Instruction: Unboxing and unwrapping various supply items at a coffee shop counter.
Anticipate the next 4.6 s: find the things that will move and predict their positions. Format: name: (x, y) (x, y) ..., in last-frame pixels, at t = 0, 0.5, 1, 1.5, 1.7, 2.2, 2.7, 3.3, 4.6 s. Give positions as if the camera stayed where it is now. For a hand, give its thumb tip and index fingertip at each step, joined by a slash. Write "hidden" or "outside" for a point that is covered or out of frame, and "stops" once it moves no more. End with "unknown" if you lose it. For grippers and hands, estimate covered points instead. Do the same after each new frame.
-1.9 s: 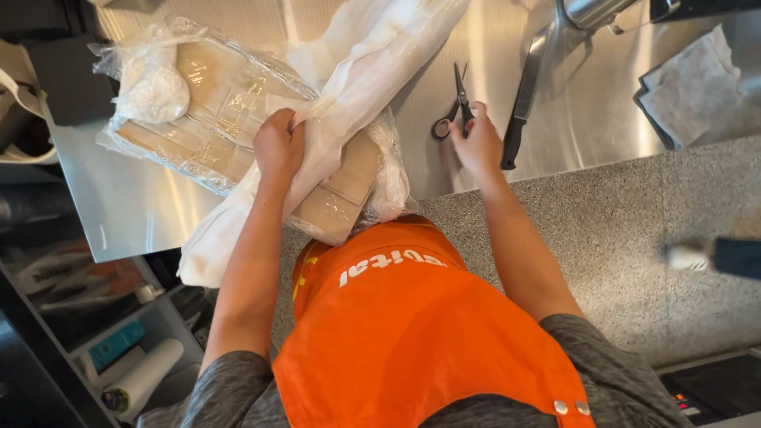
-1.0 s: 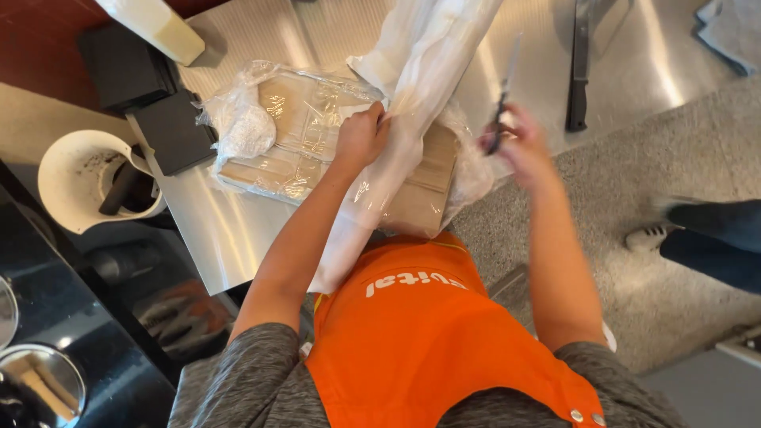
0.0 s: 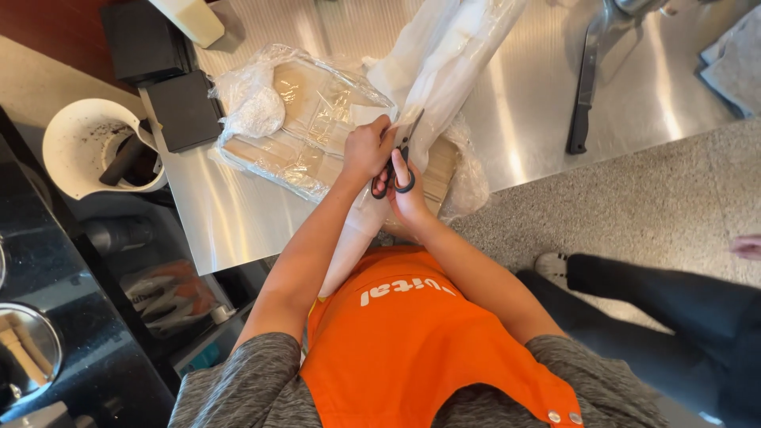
black and orange scissors: (401, 155) (442, 140) (510, 130) (515, 115) (514, 106) stops
bundle of reddish-brown poles in clear plastic: (410, 125) (421, 115) (401, 125) (398, 148) (393, 132) (411, 117) (414, 111) (402, 127) (327, 208)
large white foam wrap: (410, 125) (415, 116) (401, 125) (398, 148) (393, 132) (411, 117) (411, 116) (394, 134) (325, 211)
left hand: (396, 128)/(388, 134) (385, 112)/(381, 125) (403, 117)/(382, 120) (380, 118)/(372, 131) (395, 163)/(371, 134) (361, 176)/(348, 174) (375, 183)/(369, 159) (340, 162)/(338, 155) (459, 281)/(434, 254)
right hand: (399, 151)/(385, 166) (444, 137)/(421, 148) (482, 153)/(487, 139) (496, 150)/(507, 137) (472, 143)/(475, 129) (399, 182)/(396, 169) (376, 194)/(373, 158) (380, 186)/(382, 151) (462, 252)/(457, 241)

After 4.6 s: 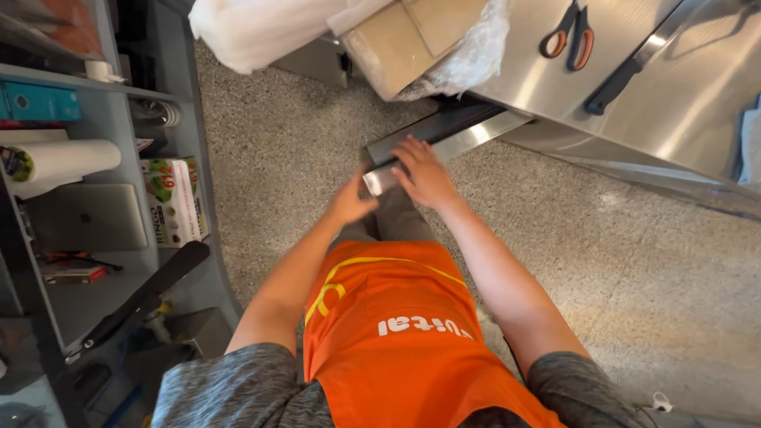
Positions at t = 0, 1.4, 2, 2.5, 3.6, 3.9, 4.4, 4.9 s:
flat cardboard package in plastic: (410, 36) (371, 81) (430, 49) (444, 31) (449, 60) (387, 80) stops
stainless steel fridge door: (446, 140) (492, 198) stops
green coconut: hidden (443, 106) (471, 72) (496, 52) (456, 80) (438, 169) (670, 229) outside
left hand: (375, 202)/(367, 163) (381, 83)/(345, 65) (423, 42)/(398, 13) (439, 14)/outside (428, 49)/(412, 22) (404, 124)/(400, 115) (480, 211)/(479, 210) (517, 205)/(514, 200)
right hand: (395, 175)/(397, 162) (441, 119)/(443, 118) (478, 77)/(469, 78) (512, 40)/(485, 50) (452, 86)/(476, 75) (430, 175)/(456, 152) (606, 223)/(689, 207) (718, 194)/outside

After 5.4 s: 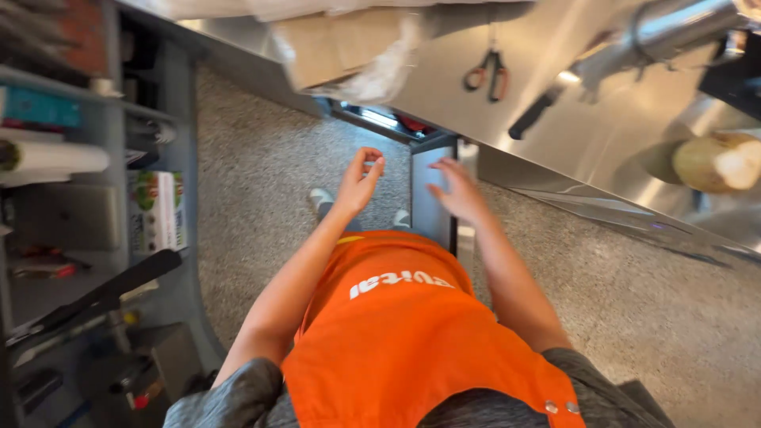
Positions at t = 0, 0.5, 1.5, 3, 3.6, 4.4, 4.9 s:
bundle of reddish-brown poles in clear plastic: outside outside outside outside (359, 5) (342, 2) outside
large white foam wrap: (274, 6) (274, 6) (274, 6) outside outside outside outside
stainless steel fridge door: (446, 202) (428, 211) (428, 181) hidden hidden hidden hidden
long torn white foam strip: hidden hidden hidden hidden hidden (378, 39) outside
left hand: (382, 165)/(380, 161) (323, 163)/(322, 163) (343, 184)/(344, 184) (231, 3)/outside (267, 2)/outside outside outside
right hand: (427, 191)/(431, 171) (404, 207)/(413, 195) (426, 198)/(426, 186) outside outside (406, 85)/(394, 85) (344, 15)/(357, 44)

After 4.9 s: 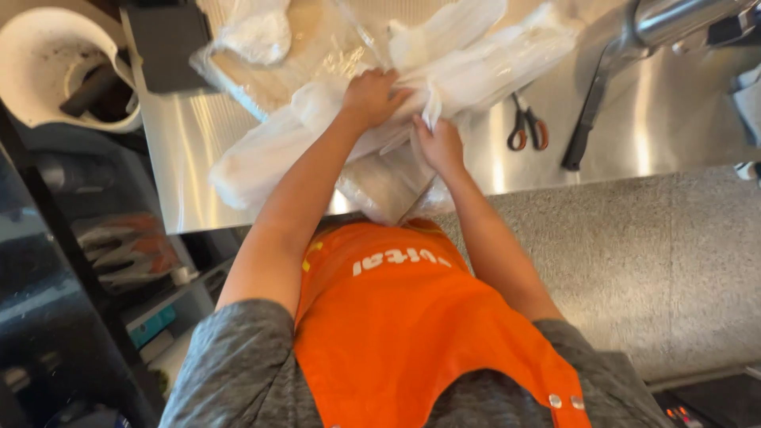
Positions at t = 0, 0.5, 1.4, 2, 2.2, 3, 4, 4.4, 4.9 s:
bundle of reddish-brown poles in clear plastic: (398, 107) (370, 112) (347, 133) (327, 151) (340, 147) (394, 161) (482, 126) (499, 48) (642, 81)
large white foam wrap: (392, 109) (362, 113) (332, 130) (323, 148) (329, 147) (376, 121) (371, 139) (418, 154) (349, 125)
long torn white foam strip: (430, 109) (523, 134) (547, 89) (602, 42) (643, 29) (751, 160) stops
left hand: (408, 96)/(399, 78) (350, 69)/(335, 71) (393, 141)/(393, 95) (403, 154)/(385, 105) (405, 158)/(390, 107) (482, 136)/(468, 124) (475, 152)/(489, 106) (570, 29)/outside (460, 156)/(481, 70)
right hand: (418, 121)/(431, 134) (527, 165)/(522, 170) (502, 68)/(495, 59) (537, 99)/(551, 92) (557, 92)/(622, 66) (577, 107)/(547, 80) (518, 121)/(516, 114) (522, 130)/(532, 124) (491, 118)/(503, 98)

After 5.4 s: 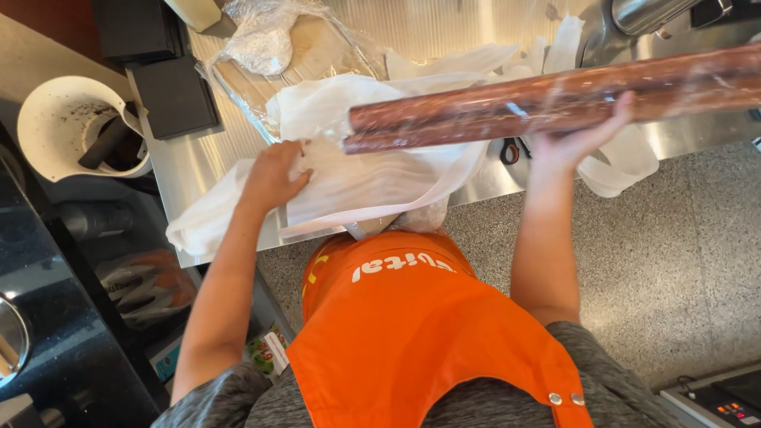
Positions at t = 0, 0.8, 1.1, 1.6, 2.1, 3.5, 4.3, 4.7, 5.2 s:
bundle of reddish-brown poles in clear plastic: (559, 102) (592, 204) (581, 246) (563, 332) (589, 409) (605, 344) (623, 186) (597, 175) (582, 169)
large white foam wrap: (345, 172) (373, 134) (375, 143) (442, 148) (435, 232) hidden hidden hidden hidden
flat cardboard package in plastic: (303, 71) (303, 71) (303, 71) (303, 71) (303, 71) (303, 71) (465, 170) (516, 180) (471, 204)
left hand: (313, 174)/(312, 145) (393, 198)/(398, 153) (377, 187)/(386, 168) (440, 171)/(453, 157) (469, 231)/(474, 229) (474, 219)/(480, 221) (437, 244)/(428, 208) (448, 256)/(443, 217) (411, 271)/(401, 234)
right hand: (628, 102)/(608, 80) (686, 213)/(663, 185) (637, 259)/(626, 234) (581, 315)/(577, 297) (591, 376)/(584, 353) (644, 376)/(633, 360) (636, 184)/(661, 186) (623, 165)/(649, 159) (599, 157)/(618, 147)

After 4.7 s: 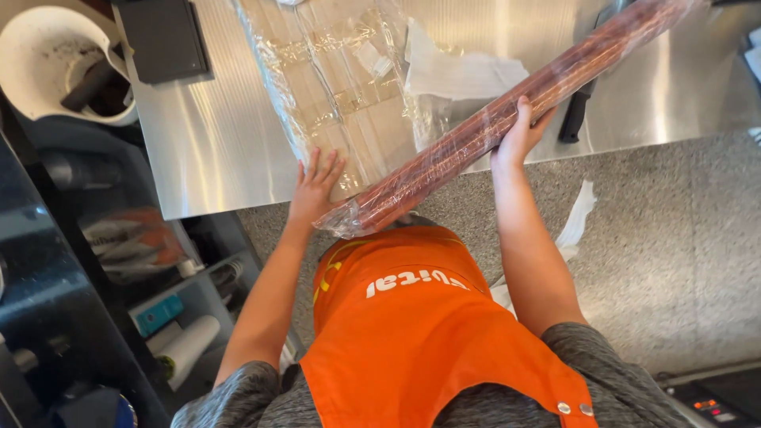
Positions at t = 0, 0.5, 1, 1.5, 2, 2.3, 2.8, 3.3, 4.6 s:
black and orange scissors: (464, 114) (464, 114) (464, 114) (464, 114) (464, 114) (500, 120) (500, 117) (434, 167) (272, 193)
bundle of reddish-brown poles in clear plastic: (505, 113) (493, 107) (500, 88) (461, 93) (449, 120) stops
flat cardboard package in plastic: (339, 89) (316, 119) (316, 130) (300, 131) (323, 124) (326, 126) (325, 122) (328, 129) (308, 123)
left hand: (350, 199)/(342, 157) (312, 214)/(298, 174) (296, 211)/(303, 178) (313, 205)/(304, 186) (343, 170)/(331, 178) (360, 181)/(323, 167) (317, 168)/(319, 155) (311, 151)/(294, 118) (285, 136)/(295, 112)
right hand: (524, 100)/(558, 95) (504, 92)/(532, 83) (479, 91)/(531, 77) (465, 114)/(493, 94) (431, 154)/(448, 129) (506, 133)/(516, 117) (506, 141)/(525, 121) (438, 171)/(445, 164) (284, 204)/(314, 203)

